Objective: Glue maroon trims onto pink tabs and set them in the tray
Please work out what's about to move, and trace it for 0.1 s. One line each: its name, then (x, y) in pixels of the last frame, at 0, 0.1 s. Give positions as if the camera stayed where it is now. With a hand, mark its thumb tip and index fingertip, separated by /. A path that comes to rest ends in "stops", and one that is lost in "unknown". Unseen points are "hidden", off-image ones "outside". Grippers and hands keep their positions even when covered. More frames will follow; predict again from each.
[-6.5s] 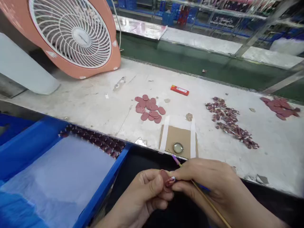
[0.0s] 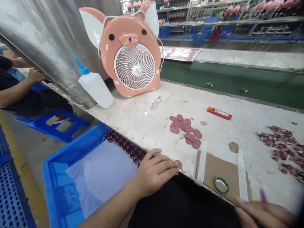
left hand: (174, 171)/(181, 171) (172, 175)/(181, 180)

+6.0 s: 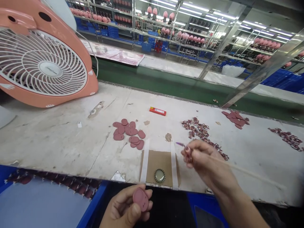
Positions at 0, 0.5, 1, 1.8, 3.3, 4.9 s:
wooden glue applicator with purple tip: (229, 165) (185, 220) (189, 227) outside outside outside
pink oval tab: hidden (154, 226) outside outside (140, 220) (140, 220)
maroon trim with white tip: (188, 153) (164, 206) (162, 216) (155, 227) (147, 219) (147, 225)
right hand: (190, 154)/(184, 152) (168, 215)/(167, 205) (163, 223)/(161, 214) outside/(148, 225) (149, 224)/(145, 221) outside/(148, 227)

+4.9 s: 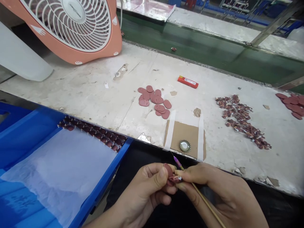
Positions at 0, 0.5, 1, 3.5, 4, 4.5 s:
wooden glue applicator with purple tip: (199, 191) (195, 188) (192, 185) hidden hidden (221, 183)
maroon trim with white tip: (176, 179) (175, 179) (174, 179) hidden hidden (175, 173)

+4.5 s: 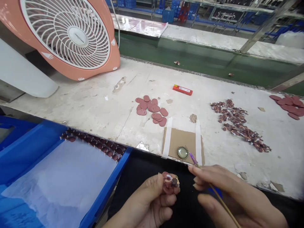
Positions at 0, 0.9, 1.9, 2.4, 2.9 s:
wooden glue applicator with purple tip: (214, 189) (166, 186) hidden hidden hidden
pink oval tab: (167, 182) (153, 167) (69, 147) hidden hidden
maroon trim with white tip: (172, 181) (146, 175) (63, 142) hidden hidden
left hand: (164, 173)/(173, 178) (156, 185)/(148, 174) (76, 144)/(72, 141) (82, 128)/(74, 117) (138, 157)/(147, 153)
right hand: (197, 192)/(194, 172) (160, 177)/(154, 176) unknown

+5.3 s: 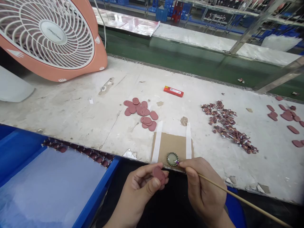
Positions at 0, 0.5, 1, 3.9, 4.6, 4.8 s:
wooden glue applicator with purple tip: (226, 191) (221, 197) (216, 205) (265, 216) (212, 219) (208, 218)
pink oval tab: (159, 176) (161, 180) (160, 179) (174, 212) (163, 213) (162, 211)
maroon trim with white tip: hidden hidden hidden (235, 206) (174, 205) (172, 207)
left hand: (161, 177)/(161, 166) (165, 184)/(163, 170) (164, 183)/(163, 169) (180, 222)/(176, 197) (169, 215)/(170, 208) (166, 210)/(168, 207)

